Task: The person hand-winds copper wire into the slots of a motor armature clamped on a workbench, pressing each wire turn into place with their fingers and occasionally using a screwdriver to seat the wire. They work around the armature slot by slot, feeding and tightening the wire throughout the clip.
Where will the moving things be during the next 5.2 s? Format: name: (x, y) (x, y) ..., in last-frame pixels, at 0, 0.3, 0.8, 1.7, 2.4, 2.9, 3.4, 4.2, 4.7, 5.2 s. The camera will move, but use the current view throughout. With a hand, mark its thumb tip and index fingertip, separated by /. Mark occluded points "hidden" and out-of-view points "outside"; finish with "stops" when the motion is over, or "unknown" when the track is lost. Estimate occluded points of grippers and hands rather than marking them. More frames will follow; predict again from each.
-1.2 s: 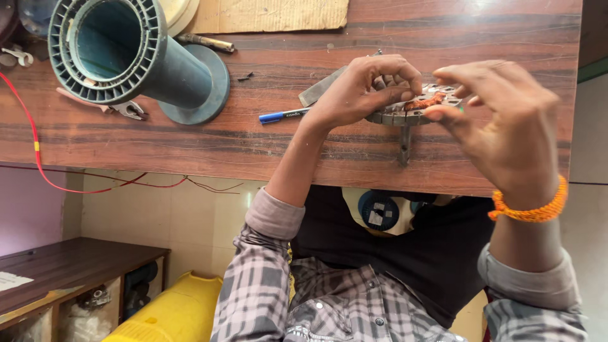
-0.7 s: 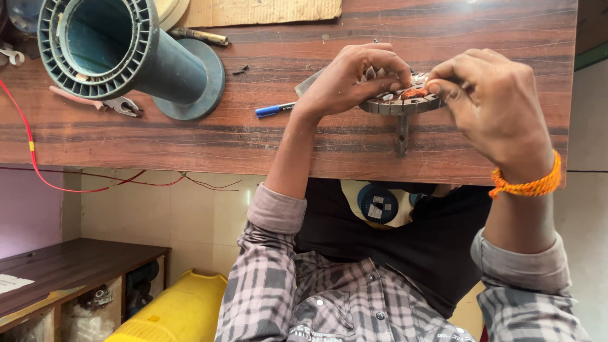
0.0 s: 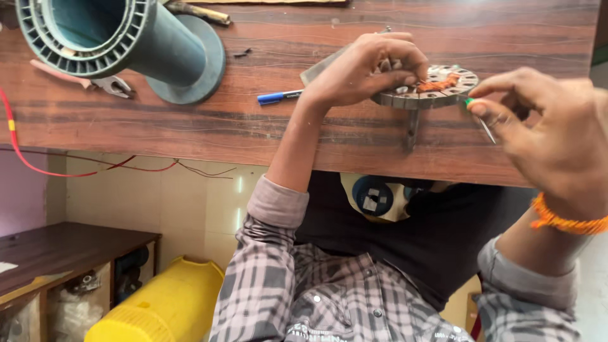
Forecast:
thin copper wire strand: (434, 95) (435, 102) (431, 94) hidden hidden hidden hidden (424, 110) (411, 128) hidden
left hand: (417, 82)/(421, 73) (413, 85)/(418, 77) (413, 75)/(419, 67) (415, 112)/(430, 78) (416, 106)/(421, 70) (417, 107)/(421, 76) (437, 67)/(423, 40) (422, 79)/(427, 75) (415, 112)/(419, 75) (401, 110)/(415, 82)
right hand: (470, 104)/(480, 87) (456, 121)/(462, 117) (449, 102)/(445, 98) (453, 140)/(446, 137) (455, 85)/(442, 79) (471, 82)/(452, 75) (448, 43)/(434, 43) (431, 119)/(431, 123) (418, 151)/(416, 147) (444, 125)/(442, 119)

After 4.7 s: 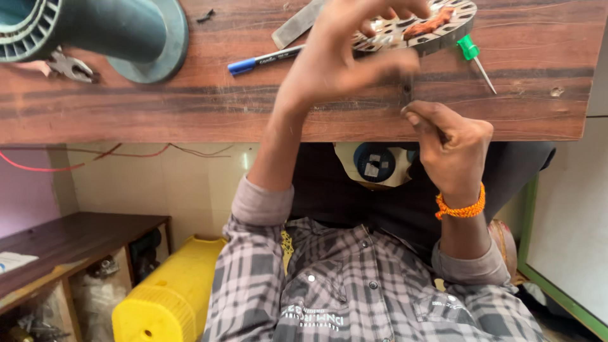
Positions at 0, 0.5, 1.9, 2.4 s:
left hand: (409, 66)/(411, 19) (395, 65)/(408, 29) (411, 61)/(416, 17) (408, 59)/(411, 14)
right hand: (417, 112)/(414, 107) (444, 79)/(442, 72) outside outside

